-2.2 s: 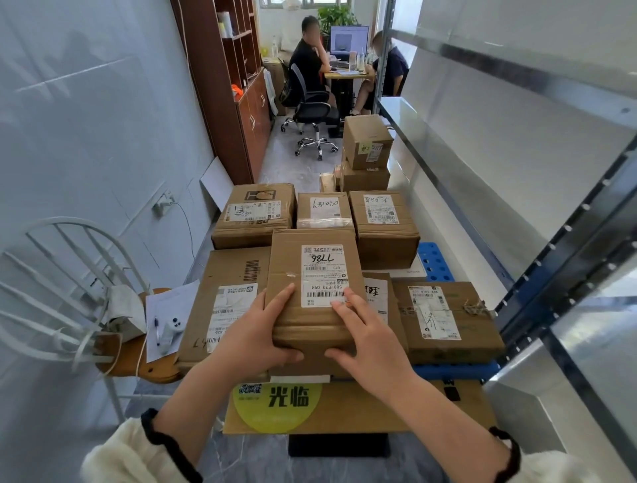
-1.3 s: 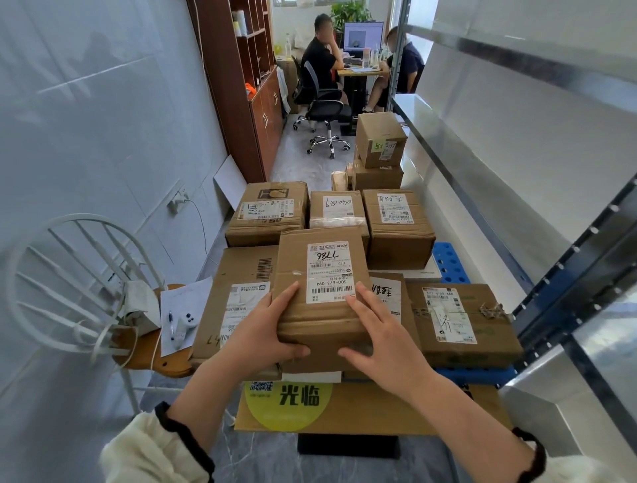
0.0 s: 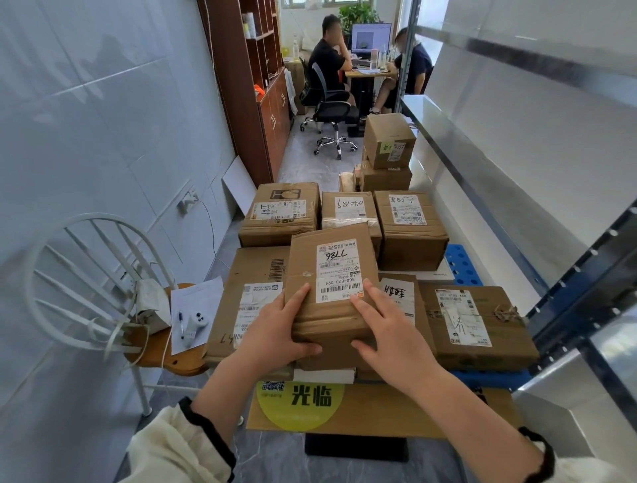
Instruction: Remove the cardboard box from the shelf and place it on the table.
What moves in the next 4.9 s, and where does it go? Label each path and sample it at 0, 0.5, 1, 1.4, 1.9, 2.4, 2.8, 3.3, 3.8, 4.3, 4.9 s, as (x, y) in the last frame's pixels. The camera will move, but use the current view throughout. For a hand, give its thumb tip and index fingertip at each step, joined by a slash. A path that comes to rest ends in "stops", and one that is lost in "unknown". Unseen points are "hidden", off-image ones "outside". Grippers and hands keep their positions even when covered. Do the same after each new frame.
left hand: (323, 348)/(307, 278) (316, 352)/(306, 279) (374, 373)/(378, 303) outside unknown
right hand: (348, 339)/(348, 290) (345, 344)/(351, 289) (440, 397)/(482, 329) unknown

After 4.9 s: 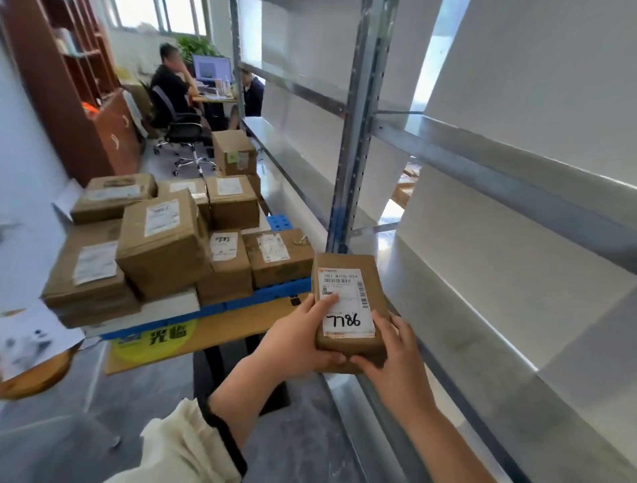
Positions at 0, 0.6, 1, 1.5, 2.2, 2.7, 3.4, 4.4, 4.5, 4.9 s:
small cardboard box marked 7786: (347, 307) (250, 209) (230, 217) (228, 224) (227, 226) (228, 226) (288, 183) (278, 215) stops
left hand: (346, 357)/(338, 285) (255, 234)/(235, 197) (236, 237)/(217, 208) (230, 243)/(214, 221) (231, 242)/(218, 231) (227, 247)/(227, 217) (286, 201)/(285, 176) (277, 228)/(278, 215) (278, 227)/(278, 216) (282, 223)/(280, 212)
right hand: (353, 358)/(371, 308) (261, 235)/(266, 202) (242, 238)/(246, 211) (236, 246)/(240, 221) (237, 249)/(241, 225) (240, 249)/(240, 220) (291, 196)/(296, 173) (287, 219)/(286, 210) (286, 219)/(285, 210) (288, 215)/(289, 203)

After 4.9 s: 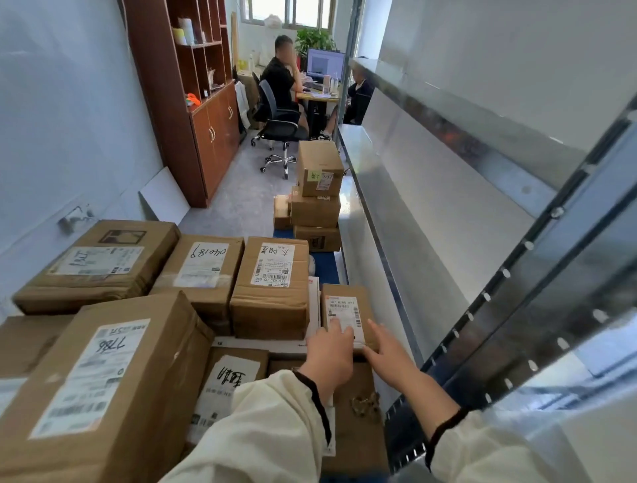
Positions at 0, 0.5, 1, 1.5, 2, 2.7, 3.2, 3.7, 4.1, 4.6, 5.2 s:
left hand: (343, 355)/(347, 325) outside/(367, 404) outside unknown
right hand: (358, 344)/(364, 315) outside/(434, 449) outside unknown

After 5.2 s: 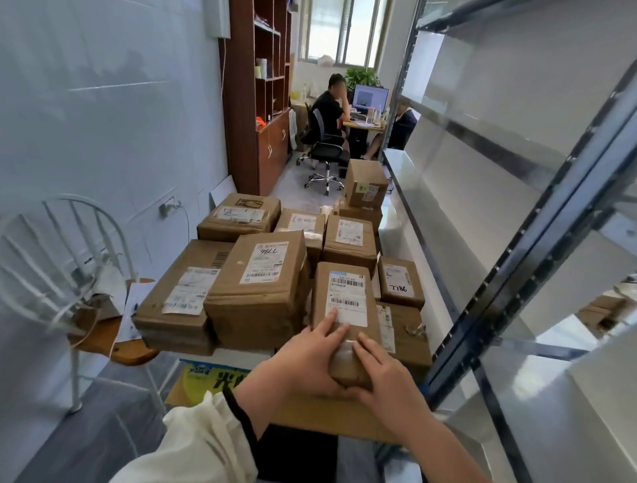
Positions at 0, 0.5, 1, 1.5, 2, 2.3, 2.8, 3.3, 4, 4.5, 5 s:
long cardboard box with blue-cornered barcode label: (344, 314) (339, 304) stops
left hand: (352, 392)/(349, 318) (337, 360)/(341, 315) (334, 357)/(341, 316) (335, 354)/(341, 315) (337, 360)/(344, 313) (353, 353)/(359, 313) (342, 372)/(363, 335) (330, 363)/(357, 331) unknown
right hand: (344, 387)/(351, 333) (341, 361)/(347, 319) (345, 357)/(348, 317) (350, 354)/(349, 319) (344, 361)/(350, 318) (345, 361)/(366, 318) (357, 389)/(391, 348) outside unknown

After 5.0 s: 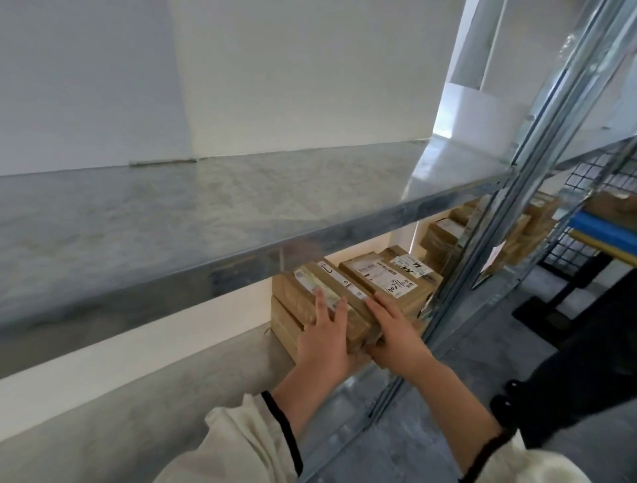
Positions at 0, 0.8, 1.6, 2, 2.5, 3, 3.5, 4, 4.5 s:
taped cardboard box with narrow labels: (326, 297) (277, 315) hidden hidden hidden hidden hidden hidden hidden
left hand: (360, 348)/(342, 292) (314, 371)/(288, 319) unknown
right hand: (363, 345)/(367, 294) (320, 371)/(306, 321) unknown

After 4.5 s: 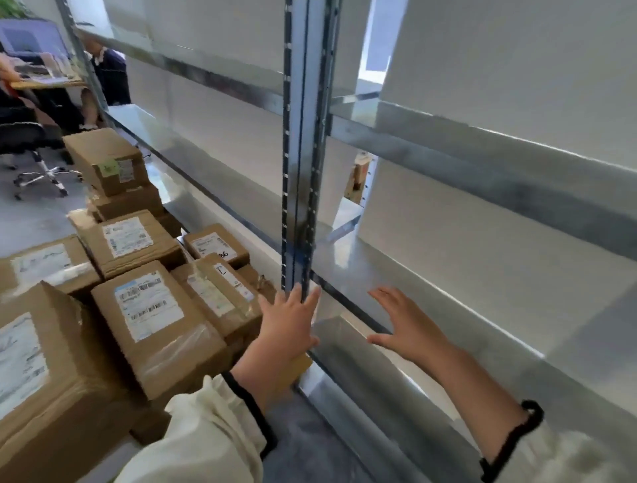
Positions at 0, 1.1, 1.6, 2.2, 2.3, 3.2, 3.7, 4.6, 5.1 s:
cardboard box with red corner mark: outside outside outside outside outside outside (428, 425) (276, 306) (209, 248)

